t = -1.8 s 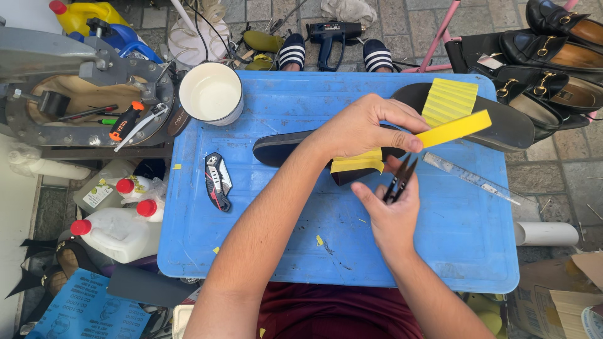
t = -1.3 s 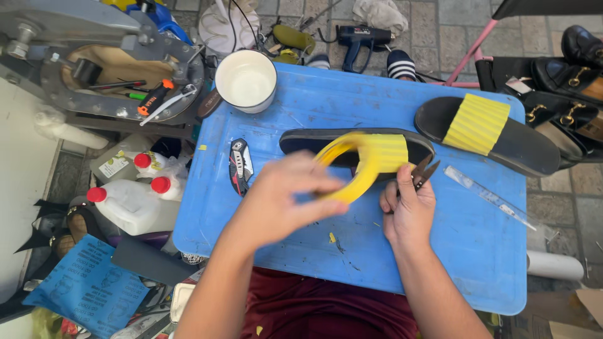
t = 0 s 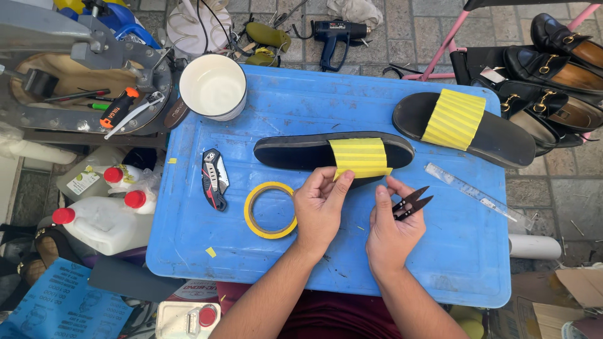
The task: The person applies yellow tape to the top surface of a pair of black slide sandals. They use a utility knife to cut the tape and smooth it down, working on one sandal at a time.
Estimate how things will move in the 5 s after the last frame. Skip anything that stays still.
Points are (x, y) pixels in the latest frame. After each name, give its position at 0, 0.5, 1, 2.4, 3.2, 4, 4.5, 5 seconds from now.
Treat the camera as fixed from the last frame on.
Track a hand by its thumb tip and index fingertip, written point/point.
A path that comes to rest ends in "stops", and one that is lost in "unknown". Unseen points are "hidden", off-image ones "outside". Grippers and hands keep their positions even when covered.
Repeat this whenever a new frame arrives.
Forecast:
yellow tape roll: (271, 210) (271, 210) (271, 210) (271, 210) (271, 210) (271, 210) (278, 213) (304, 219)
black thread snips: (411, 203) (405, 199) (405, 184) (397, 178) (398, 181) (399, 178) (405, 173) (407, 172)
left hand: (349, 176)/(348, 173) (349, 178)/(348, 174) (349, 178)/(348, 175) (333, 170)/(344, 172) (346, 187)/(336, 177) (308, 196)/(304, 182) (303, 235)/(284, 184) (322, 252)/(304, 187)
right hand: (381, 190)/(390, 181) (378, 184)/(389, 171) (379, 175)/(382, 170) (378, 179)/(377, 172) (378, 180)/(377, 174) (376, 178)/(382, 162) (383, 176)/(384, 161) (386, 176)/(388, 164)

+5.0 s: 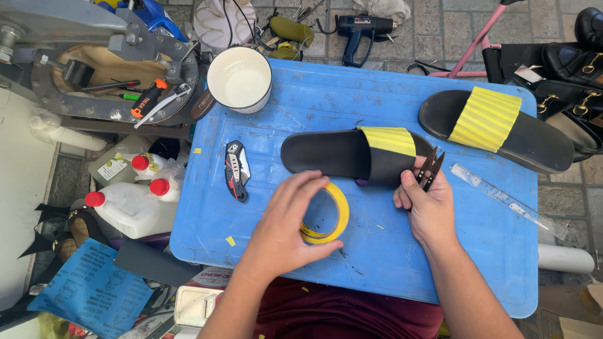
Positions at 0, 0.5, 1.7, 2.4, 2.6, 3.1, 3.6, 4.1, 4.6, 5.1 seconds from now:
yellow tape roll: (320, 213) (328, 214) (328, 214) (328, 214) (322, 213) (369, 247) (409, 227) (395, 232) stops
black thread snips: (430, 169) (485, 208) (492, 214) (407, 190) (426, 195) (405, 238) (450, 233) (440, 243) (443, 237) (440, 245)
black slide sandal with yellow tape: (358, 155) (432, 161) (436, 171) (348, 150) stops
black slide sandal with yellow tape: (496, 129) (496, 129) (430, 111) (381, 117) stops
left hand: (338, 247)/(323, 180) (346, 168)/(337, 148) (371, 144)/(398, 54) (278, 174)/(268, 166) (302, 200)/(292, 186) (347, 224)/(348, 222) (361, 227)/(366, 211) (353, 225)/(354, 222) (356, 219)/(360, 208) (354, 217)/(355, 215)
right hand: (407, 173)/(410, 161) (470, 196)/(481, 187) (480, 204)/(483, 200) (395, 182)/(391, 167) (409, 184)/(409, 175) (376, 243)/(378, 218) (416, 223)/(422, 216) (404, 226)/(412, 218) (408, 221)/(417, 213) (407, 223)/(414, 212)

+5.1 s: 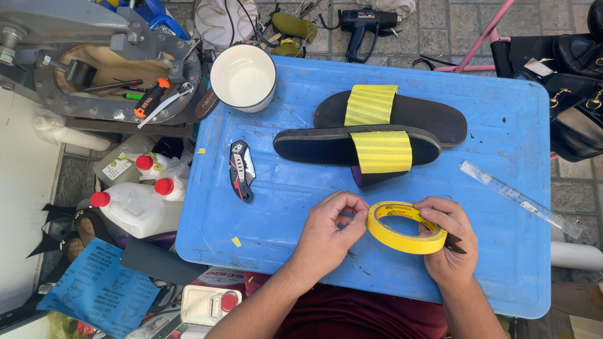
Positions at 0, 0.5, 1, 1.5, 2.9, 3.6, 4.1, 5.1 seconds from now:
yellow tape roll: (406, 227) (433, 220) (452, 194) (447, 188) stops
black thread snips: (453, 244) (483, 218) (501, 224) (491, 219) (477, 225) stops
left hand: (364, 216)/(365, 214) (367, 218)/(361, 211) (350, 187)/(346, 179) (353, 177)/(345, 175) (353, 175)/(349, 175) (368, 174)/(351, 173) (366, 175)/(344, 166) (370, 175)/(348, 145)
right hand: (418, 222)/(426, 211) (438, 211)/(445, 205) (456, 219)/(473, 202) (445, 206)/(464, 200) (434, 201)/(457, 198) stops

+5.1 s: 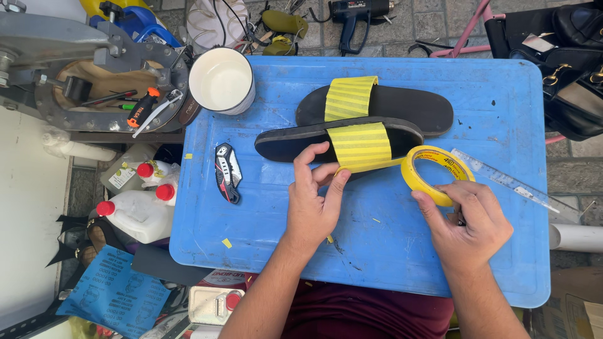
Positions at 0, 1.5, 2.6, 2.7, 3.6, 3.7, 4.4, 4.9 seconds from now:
yellow tape roll: (437, 175) (442, 174) (453, 166) (454, 166) (454, 163) stops
black thread snips: (460, 217) (463, 215) (430, 231) (422, 217) (414, 194) (408, 190) stops
black slide sandal with yellow tape: (339, 142) (344, 148) (338, 154) stops
left hand: (348, 173)/(325, 144) (381, 181)/(328, 126) (420, 189)/(435, 172) (422, 188)/(437, 170) (424, 179)/(437, 165) (424, 179)/(436, 165) (423, 176)/(435, 161) (424, 172)/(436, 159)
right hand: (415, 193)/(439, 189) (419, 191)/(443, 185) (388, 236)/(416, 212) (407, 221)/(409, 205) (413, 184)/(401, 177) (409, 179)/(397, 171) (406, 174)/(399, 169) (411, 172)/(399, 169)

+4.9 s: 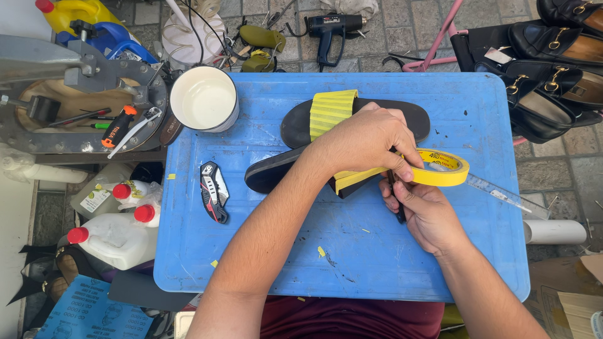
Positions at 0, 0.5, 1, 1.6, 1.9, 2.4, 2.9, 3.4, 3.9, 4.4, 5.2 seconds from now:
yellow tape roll: (436, 168) (436, 168) (435, 167) (436, 166) (437, 164) (437, 164) (438, 163) (434, 165) (439, 172) (442, 186) (440, 182)
black thread snips: (396, 196) (396, 196) (396, 196) (390, 193) (390, 194) (395, 195) (395, 188) (396, 203) (396, 208) (393, 232) (391, 210)
left hand: (408, 179)/(418, 167) (408, 179)/(418, 166) (409, 177)/(417, 163) (408, 176)/(420, 160) (408, 175)/(420, 161) (409, 175)/(419, 160) (409, 174)/(420, 153) (415, 173)/(422, 160) (428, 176)/(435, 167) (424, 189)/(434, 180) (425, 184)/(432, 175)
right hand: (396, 180)/(384, 178) (397, 180)/(386, 176) (399, 179)/(384, 176) (393, 176)/(383, 178) (394, 174)/(383, 178) (399, 179)/(387, 178) (375, 207)/(377, 179) (394, 206)/(380, 184) (377, 218)/(378, 193) (400, 226)/(384, 205) (400, 201)/(389, 186)

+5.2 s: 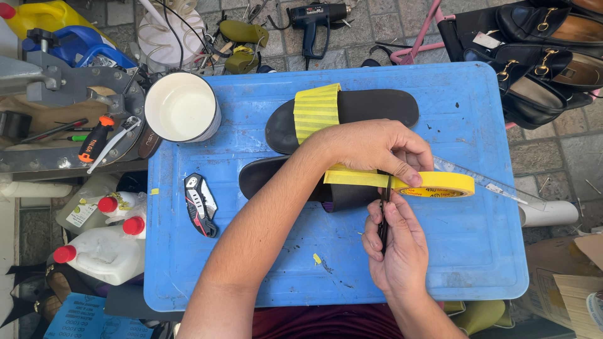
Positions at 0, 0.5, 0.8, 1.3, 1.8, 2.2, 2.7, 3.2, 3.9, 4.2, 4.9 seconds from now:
yellow tape roll: (434, 185) (435, 184) (440, 171) (444, 131) (240, 217) (235, 235) stops
black thread snips: (385, 215) (385, 214) (388, 220) (409, 212) (423, 199) (417, 189) (425, 191) (429, 185) (416, 211) (416, 199) (412, 183)
left hand: (419, 189)/(426, 178) (419, 188)/(425, 177) (423, 179)/(432, 169) (426, 148)/(435, 136) (269, 242)/(251, 239) (317, 251)/(286, 228) (361, 199)/(351, 190) (357, 201)/(347, 191) (356, 202)/(346, 193) (357, 203)/(349, 193) (358, 202)/(344, 185)
right hand: (394, 206)/(382, 190) (394, 204)/(381, 191) (386, 224)/(381, 201) (370, 205)/(399, 206) (399, 187)/(418, 193) (398, 181)/(412, 187) (397, 187)/(414, 188) (394, 187)/(415, 188) (381, 189)/(389, 181) (384, 190)/(386, 184) (382, 188)/(380, 181)

